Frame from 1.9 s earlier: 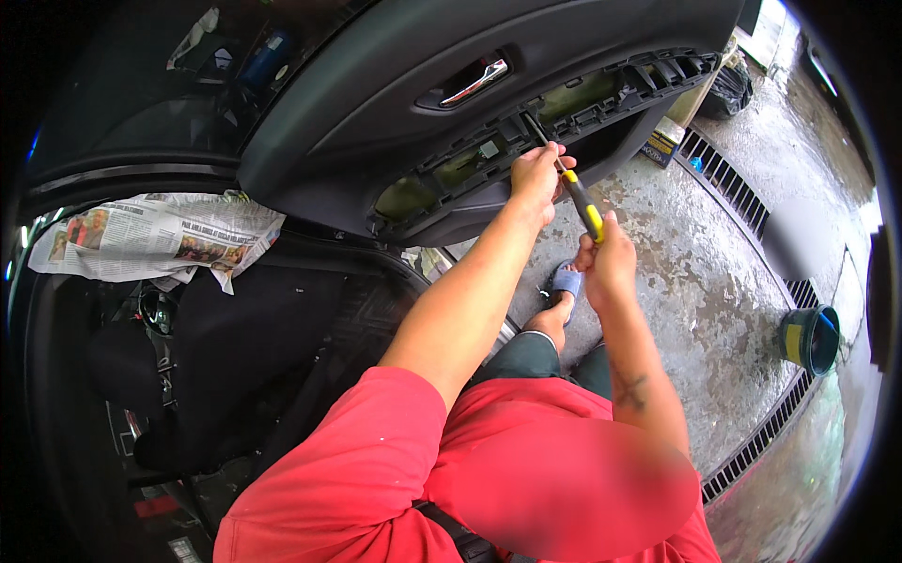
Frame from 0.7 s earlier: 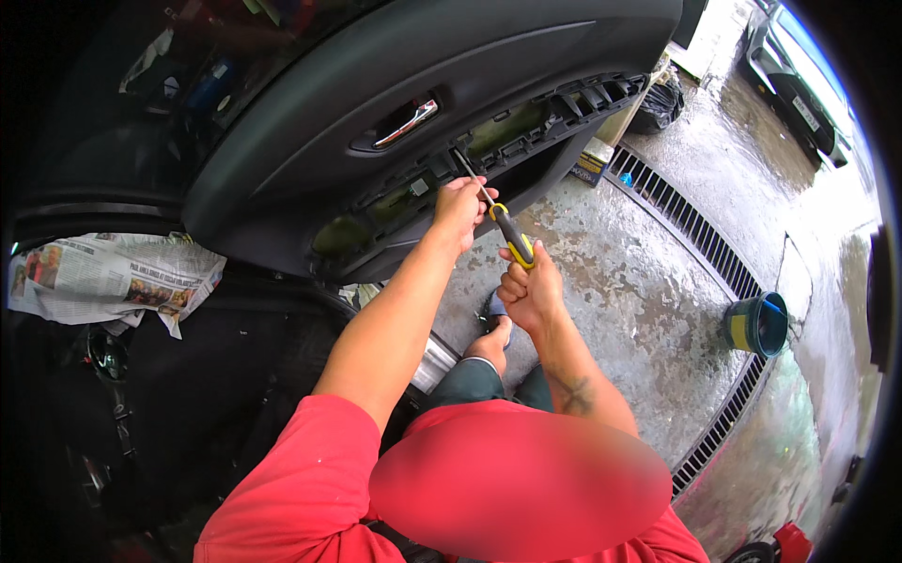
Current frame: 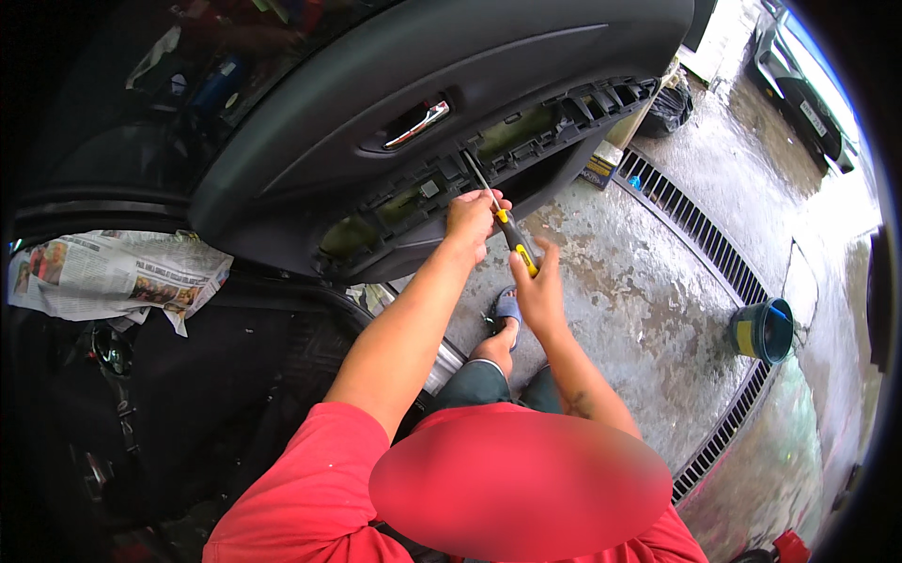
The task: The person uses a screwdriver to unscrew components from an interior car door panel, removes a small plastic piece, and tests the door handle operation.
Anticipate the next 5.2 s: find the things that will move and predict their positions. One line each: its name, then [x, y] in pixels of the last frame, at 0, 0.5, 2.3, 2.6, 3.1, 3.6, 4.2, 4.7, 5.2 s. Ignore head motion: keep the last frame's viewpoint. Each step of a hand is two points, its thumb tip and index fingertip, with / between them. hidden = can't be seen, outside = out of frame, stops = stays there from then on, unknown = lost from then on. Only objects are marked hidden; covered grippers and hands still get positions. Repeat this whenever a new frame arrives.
yellow and black screwdriver: [503, 217] [509, 212] [507, 213] [509, 213] [507, 213] [505, 213] [505, 211] [504, 208] [521, 264]
left hand: [489, 189]/[501, 194] [497, 185]/[508, 193] [493, 183]/[503, 191] [492, 182]/[503, 190] [493, 182]/[503, 191] [493, 183]/[501, 191] [493, 185]/[500, 189] [492, 183]/[498, 190] [433, 308]/[430, 281]
right hand: [519, 256]/[530, 245] [523, 242]/[535, 245] [529, 231]/[529, 234] [514, 243]/[531, 230] [518, 240]/[527, 239] [517, 233]/[522, 229] [526, 235]/[512, 244] [526, 228]/[519, 238] [543, 289]/[527, 288]

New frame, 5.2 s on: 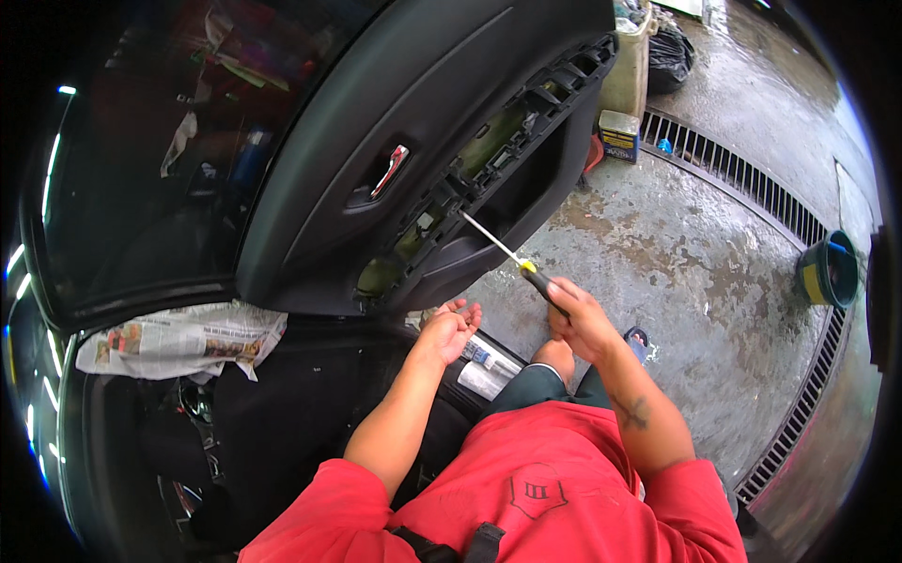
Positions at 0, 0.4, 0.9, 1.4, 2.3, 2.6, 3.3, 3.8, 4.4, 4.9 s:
yellow and black screwdriver: [527, 267] [525, 354] [498, 347] [483, 346] [428, 316] [425, 305] [439, 302] [431, 304] [436, 302] [442, 297]
left hand: [467, 324]/[462, 300] [425, 304]/[420, 299] [420, 298]/[411, 293] [404, 288]/[398, 283] [390, 275]/[386, 260] [386, 273]/[384, 254] [389, 273]/[384, 253] [420, 288]/[436, 286] [423, 284]/[431, 285] [460, 291]/[443, 290]
right hand: [551, 288]/[541, 289] [548, 376]/[543, 364] [516, 370]/[519, 354] [513, 356]/[499, 363] [438, 339]/[437, 334] [436, 326]/[433, 321] [447, 333]/[452, 306] [457, 311]/[442, 330] [466, 330]/[451, 340] [460, 331]/[466, 332]

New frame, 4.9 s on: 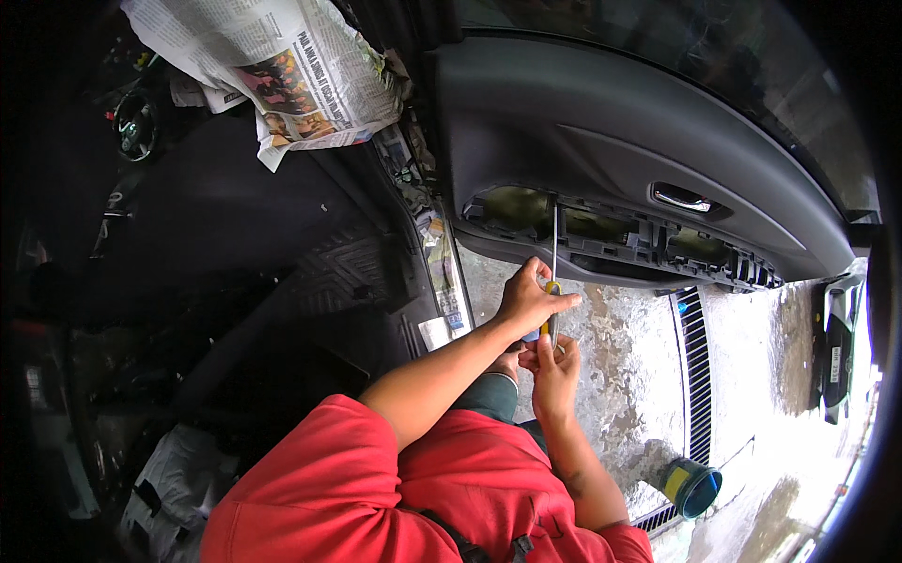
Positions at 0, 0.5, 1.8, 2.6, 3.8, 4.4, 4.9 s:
left hand: [574, 302]/[548, 277] [558, 302]/[540, 271] [573, 249]/[574, 257] [564, 243]/[567, 249] [569, 241]/[573, 255] stops
right hand: [551, 336]/[542, 335] [538, 337]/[543, 330] [582, 316]/[563, 321] [564, 316]/[544, 314] [569, 303]/[564, 298] [558, 299]/[567, 290] [560, 307]/[569, 295]

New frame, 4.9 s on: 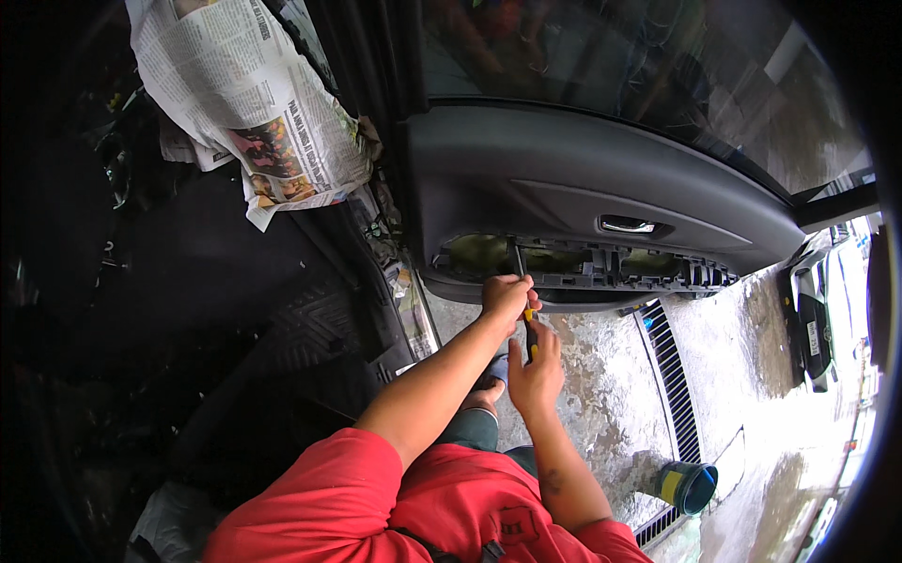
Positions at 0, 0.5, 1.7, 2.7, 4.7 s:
left hand: [532, 277]/[534, 287] [522, 281]/[527, 285] [522, 274]/[525, 280] [528, 275]/[529, 280] [525, 272]/[520, 271]

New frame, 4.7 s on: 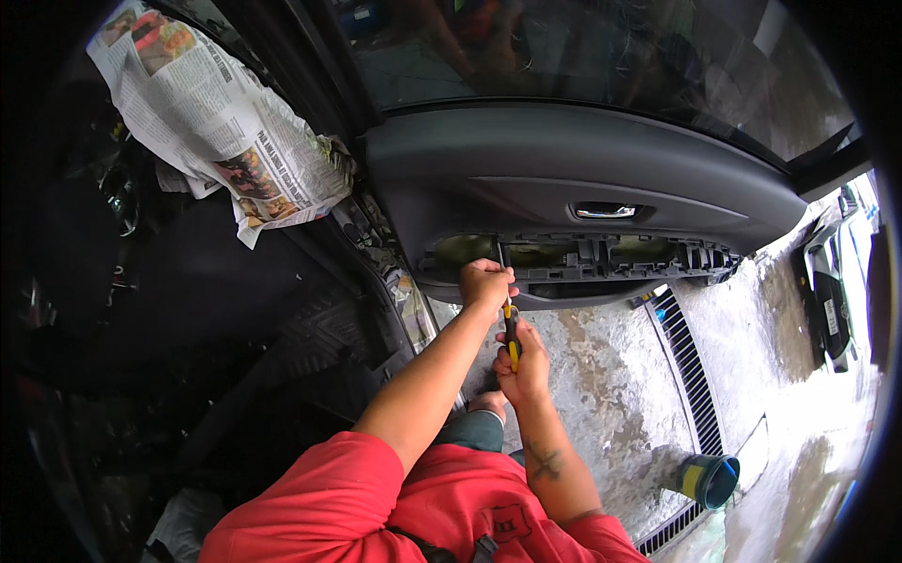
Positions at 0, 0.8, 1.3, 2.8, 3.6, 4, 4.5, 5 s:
yellow and black screwdriver: [509, 308] [508, 311] [515, 312] [375, 503] [327, 490] [327, 490] [327, 490] [321, 473]
left hand: [512, 269]/[506, 269] [510, 266]/[501, 267] [505, 271]/[503, 268] [382, 485]/[383, 487] [352, 464]/[346, 453] [330, 461]/[328, 462] [384, 458]/[383, 460] [331, 475]/[327, 471]
right hand: [519, 324]/[514, 317] [507, 336]/[518, 318] [520, 326]/[511, 321] [642, 394]/[642, 392] [610, 410]/[611, 397] [613, 426]/[614, 412] [613, 397]/[606, 382] [601, 420]/[600, 406]

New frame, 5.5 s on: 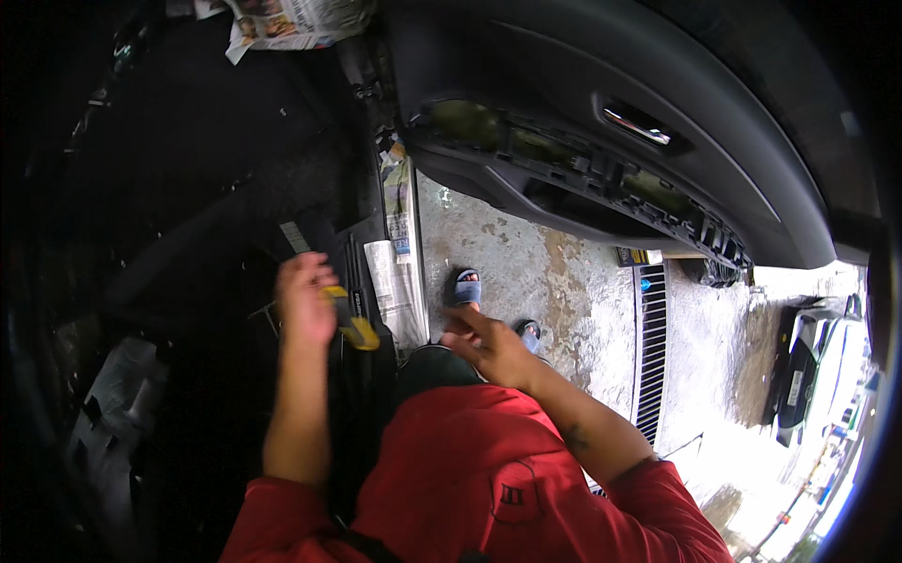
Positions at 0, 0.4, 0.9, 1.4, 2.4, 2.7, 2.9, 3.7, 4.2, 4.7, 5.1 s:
yellow and black screwdriver: [335, 294] [619, 353] [679, 366] [697, 359] [603, 222] [613, 195] [613, 189] [652, 212] [675, 227] [708, 252] [685, 239]
left hand: [307, 263]/[306, 262] [542, 194]/[549, 194] [601, 216]/[611, 219] [611, 211]/[620, 216] [619, 102]/[613, 105] [619, 93]/[611, 112] [617, 90]/[607, 108] [620, 133]/[625, 148] [635, 137]/[620, 142] [622, 202]/[629, 200] [629, 194]/[623, 182]
right hand: [456, 340]/[457, 308] [560, 359]/[571, 320] [591, 363]/[610, 325] [628, 357]/[607, 330] [603, 276]/[623, 249] [607, 249]/[622, 219] [610, 242]/[622, 215] [631, 232]/[612, 215] [598, 260]/[611, 256] [637, 267]/[619, 254] [610, 252]/[586, 251]

